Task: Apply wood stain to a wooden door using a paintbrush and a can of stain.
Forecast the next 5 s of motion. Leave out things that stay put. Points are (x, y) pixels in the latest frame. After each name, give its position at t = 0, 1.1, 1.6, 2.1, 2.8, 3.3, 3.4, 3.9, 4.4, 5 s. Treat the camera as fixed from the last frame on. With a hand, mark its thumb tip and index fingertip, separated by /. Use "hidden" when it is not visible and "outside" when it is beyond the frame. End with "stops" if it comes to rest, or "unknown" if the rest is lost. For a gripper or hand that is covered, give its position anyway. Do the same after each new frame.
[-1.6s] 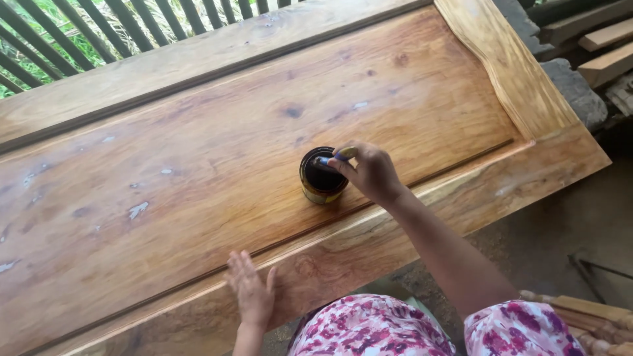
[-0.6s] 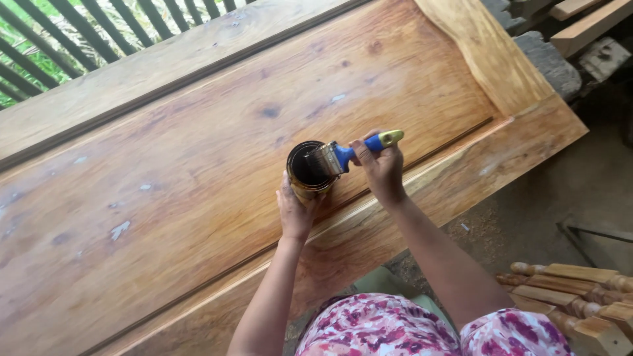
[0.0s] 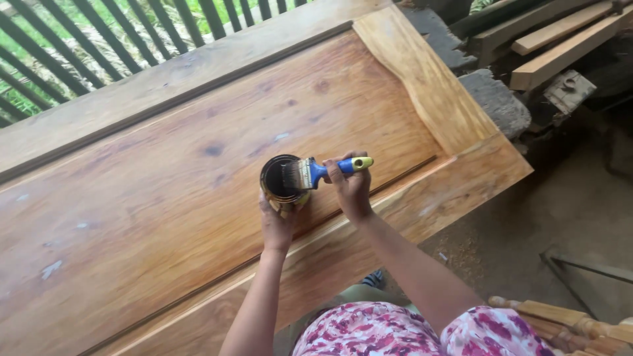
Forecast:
blue-handled paintbrush: (318, 172) (373, 131) (372, 132) (442, 97) (520, 89) (500, 73) (497, 67) (481, 64) (469, 59) (517, 107)
green and yellow stain can: (285, 182) (325, 140) (324, 142) (318, 147) stops
left hand: (298, 203)/(262, 184) (338, 155)/(307, 139) (355, 161)/(314, 151) (435, 187)/(408, 170) (437, 186)/(405, 174) (498, 152)/(466, 143) (535, 143)/(504, 130) (474, 135)/(443, 137) (489, 163)/(464, 170) (518, 170)/(489, 193)
right hand: (329, 162)/(341, 157) (388, 127)/(387, 128) (389, 128)/(385, 132) (452, 87)/(446, 92) (533, 78)/(526, 83) (506, 60)/(501, 66) (501, 54)/(496, 61) (482, 52)/(479, 55) (466, 56)/(464, 51) (522, 108)/(524, 103)

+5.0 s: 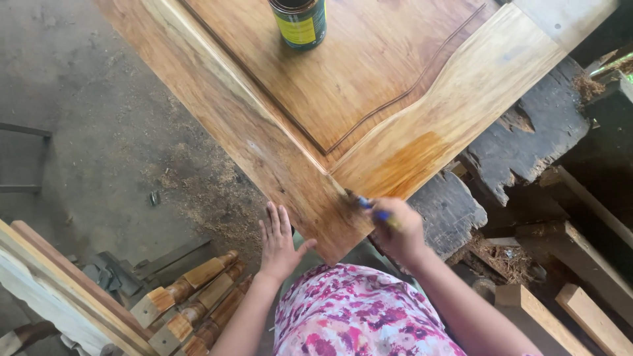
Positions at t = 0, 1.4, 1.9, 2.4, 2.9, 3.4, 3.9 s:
blue-handled paintbrush: (368, 206) (404, 171) (448, 183) (444, 195) (444, 148) (421, 133) (511, 28)
left hand: (314, 238)/(276, 204) outside (249, 301)/(226, 292) (259, 284)/(245, 268) (340, 253)/(299, 226) (345, 251)/(296, 229) (351, 251)/(300, 229)
right hand: (372, 215)/(371, 210) (400, 180)/(396, 180) (446, 176)/(450, 178) (443, 190)/(451, 189) (444, 142)/(454, 136) (418, 146)/(418, 142) (506, 22)/(518, 15)

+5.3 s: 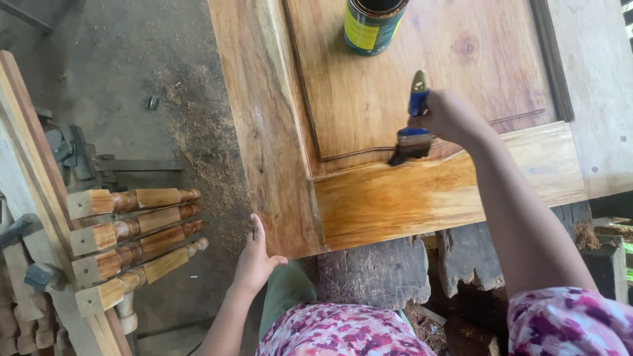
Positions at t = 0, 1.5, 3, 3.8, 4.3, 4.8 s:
blue-handled paintbrush: (416, 125) (525, 123) (607, 104) (558, 108) (507, 136) (345, 159)
right hand: (408, 125)/(414, 119) (522, 127)/(533, 117) (597, 104)/(609, 105) (571, 100)/(578, 98) (512, 123)/(522, 126) (338, 146)/(353, 156)

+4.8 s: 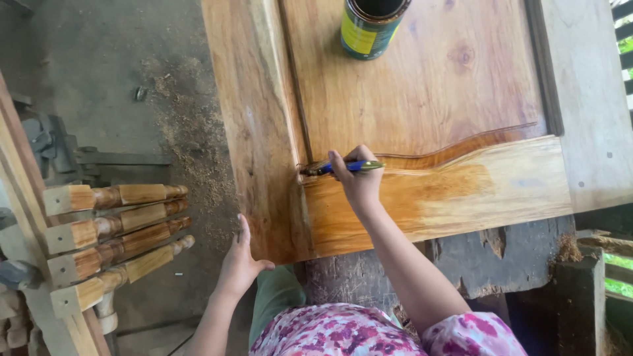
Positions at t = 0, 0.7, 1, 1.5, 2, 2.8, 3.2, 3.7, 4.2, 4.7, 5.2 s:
blue-handled paintbrush: (338, 167) (317, 173) (329, 156) (339, 137) (503, 110) (565, 116) (454, 154) (571, 128) (512, 167) (412, 183) (428, 204)
left hand: (274, 265)/(236, 210) (274, 267)/(237, 213) (273, 268)/(235, 212) (274, 269)/(236, 214) (274, 269)/(236, 213) (273, 266)/(235, 209) (274, 267)/(235, 208) (273, 265)/(236, 208) (272, 265)/(234, 208) (270, 267)/(234, 209) (272, 201)/(244, 160)
right hand: (332, 154)/(347, 165) (314, 158)/(330, 167) (320, 141)/(333, 150) (328, 132)/(344, 134) (498, 110)/(511, 116) (583, 106)/(582, 115) (451, 140)/(461, 146) (581, 115)/(585, 124) (530, 158)/(532, 166) (424, 177)/(423, 183) (449, 203)/(459, 203)

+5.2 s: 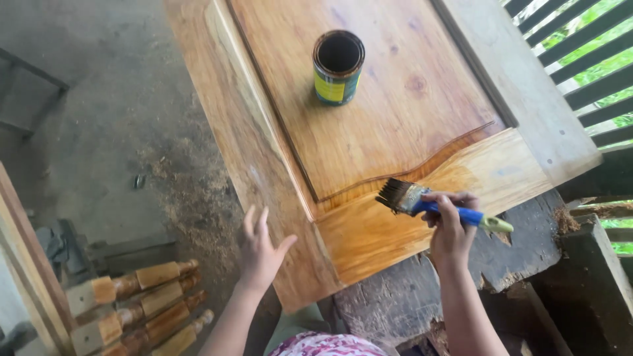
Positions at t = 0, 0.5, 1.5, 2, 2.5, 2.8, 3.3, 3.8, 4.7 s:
blue-handled paintbrush: (431, 205) (464, 276) (413, 103) (394, 115) (403, 99) (405, 96) (403, 90) (414, 109) (434, 141)
green and yellow stain can: (337, 68) (342, 63) (386, 130) stops
left hand: (295, 240)/(263, 209) (354, 96)/(315, 53) (379, 163)/(364, 112) stops
right hand: (448, 199)/(456, 197) (471, 277)/(485, 277) (406, 100)/(414, 98) (385, 117)/(392, 109) (394, 100)/(407, 96) (394, 95)/(407, 93) (393, 91)/(407, 89) (430, 97)/(435, 98) (468, 151)/(462, 152)

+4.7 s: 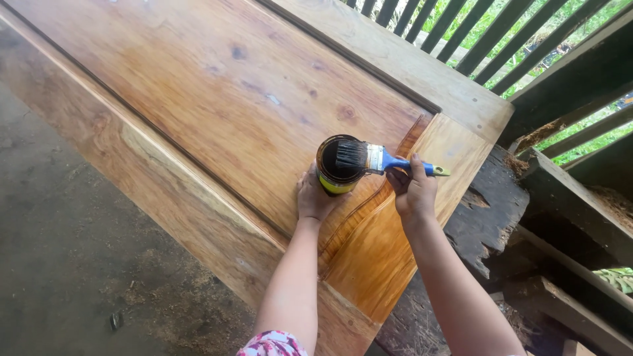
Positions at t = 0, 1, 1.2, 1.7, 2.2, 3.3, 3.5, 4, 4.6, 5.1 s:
blue-handled paintbrush: (385, 160) (411, 154) (467, 157) (467, 200) (456, 184) (460, 167) (496, 106) (453, 157) (467, 105) (469, 104)
left hand: (349, 195)/(313, 159) (349, 195)/(313, 160) (350, 195)/(314, 162) (349, 196)/(318, 164) (349, 195)/(321, 164) stops
right hand: (416, 157)/(412, 159) (446, 144)/(436, 150) (487, 152)/(477, 158) (471, 196)/(477, 186) (449, 187)/(451, 189) (463, 165)/(465, 158) (489, 107)/(495, 101) (453, 155)/(453, 154) (465, 101)/(471, 101) (469, 100)/(475, 100)

